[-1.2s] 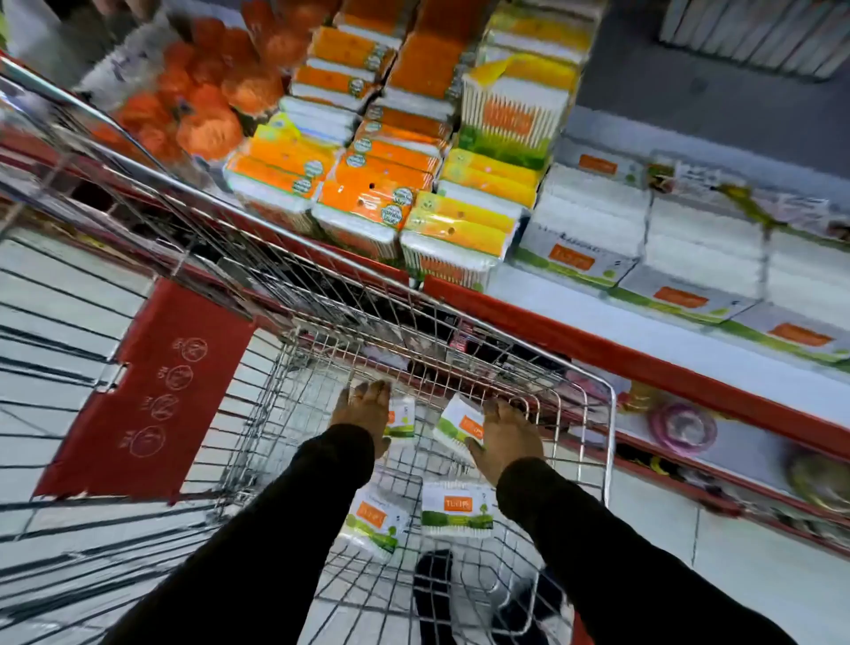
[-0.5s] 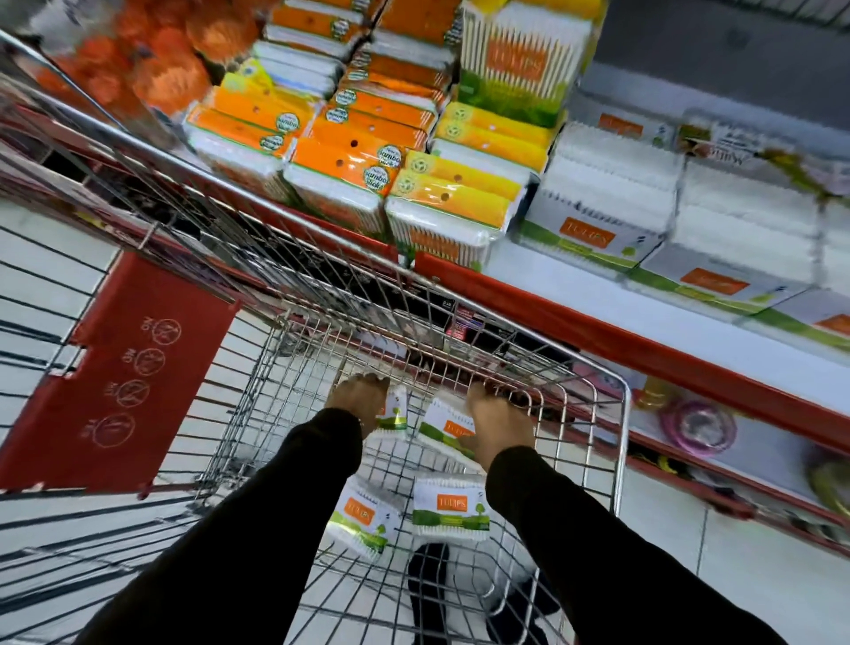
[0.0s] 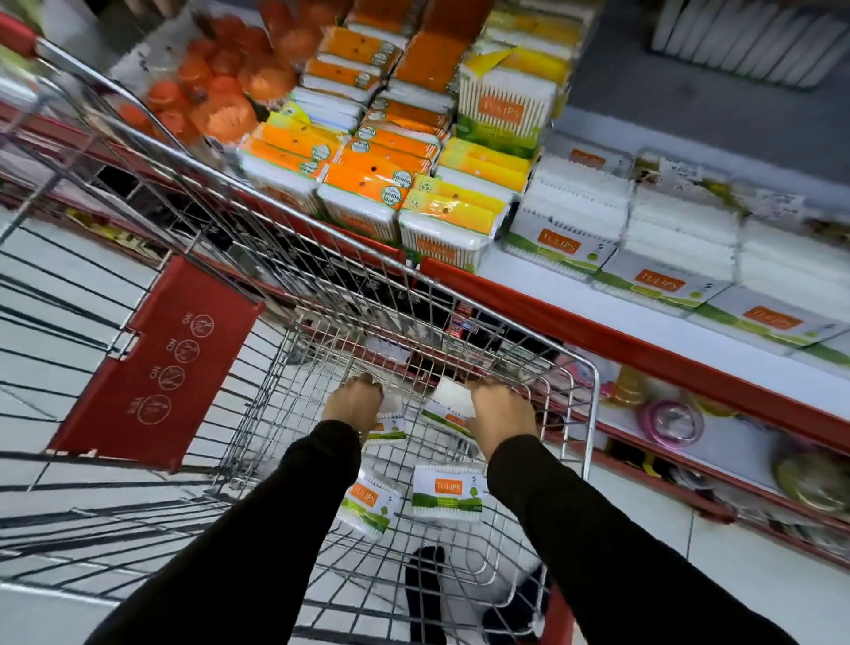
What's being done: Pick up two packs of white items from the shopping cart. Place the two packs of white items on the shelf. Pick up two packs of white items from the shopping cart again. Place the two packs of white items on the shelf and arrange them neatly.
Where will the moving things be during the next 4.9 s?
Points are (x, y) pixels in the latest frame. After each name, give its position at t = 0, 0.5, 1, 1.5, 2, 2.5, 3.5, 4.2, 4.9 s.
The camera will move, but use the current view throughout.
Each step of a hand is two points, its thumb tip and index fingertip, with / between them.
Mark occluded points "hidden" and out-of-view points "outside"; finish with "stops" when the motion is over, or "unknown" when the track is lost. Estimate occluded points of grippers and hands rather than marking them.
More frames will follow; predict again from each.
white Tulips cotton swab pack: (380, 415) (456, 344) (569, 265) (559, 272) (548, 263) stops
white Tulips cotton swab pack: (454, 410) (592, 366) (660, 300) (650, 298) (660, 302) stops
white Tulips cotton swab pack: (365, 501) (365, 501) (365, 501) (365, 501) (371, 507) (367, 507) (686, 409) (802, 351) (808, 338)
white Tulips cotton swab pack: (448, 492) (448, 492) (448, 492) (448, 492) (445, 493) (443, 500) outside outside outside
left hand: (372, 416)/(366, 399) (450, 349)/(463, 292) (550, 264)/(579, 228) (536, 307)/(576, 256) (380, 487)/(400, 438) (357, 501)/(369, 468) (725, 430)/(744, 369) (800, 331)/(815, 311) (849, 339)/(765, 368)
right hand: (473, 416)/(473, 390) (640, 399)/(646, 335) (737, 329)/(709, 280) (658, 336)/(661, 288) (464, 501)/(464, 443) (458, 497)/(458, 474) outside outside outside

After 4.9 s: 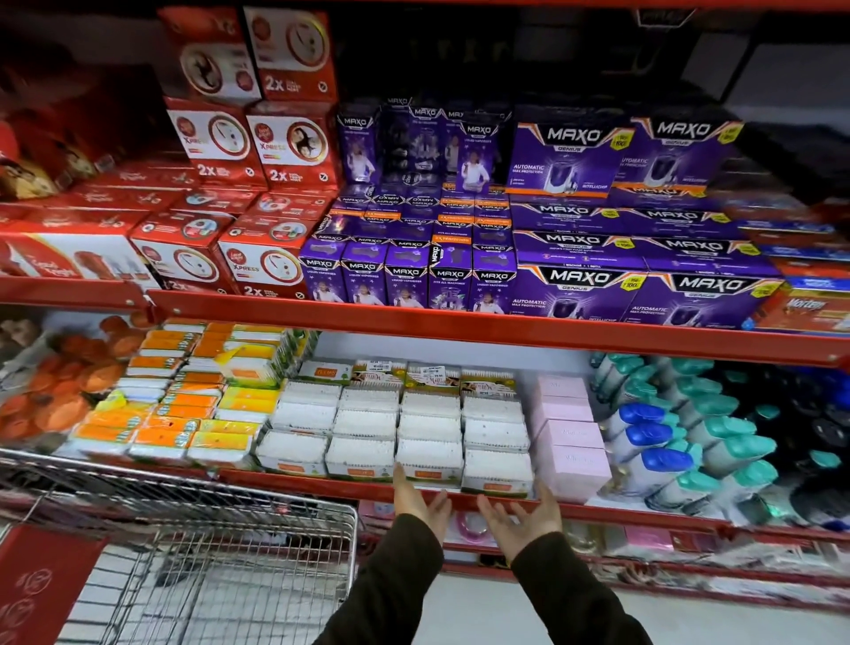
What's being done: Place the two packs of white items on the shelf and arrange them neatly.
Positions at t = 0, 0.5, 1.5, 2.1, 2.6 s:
left hand: (407, 464)/(408, 484) (386, 447)/(405, 467) (308, 456)/(323, 473) (270, 438)/(286, 460) (336, 419)/(322, 388)
right hand: (531, 476)/(503, 495) (520, 456)/(498, 478) (438, 453)/(425, 476) (374, 440)/(365, 466) (386, 427)/(391, 402)

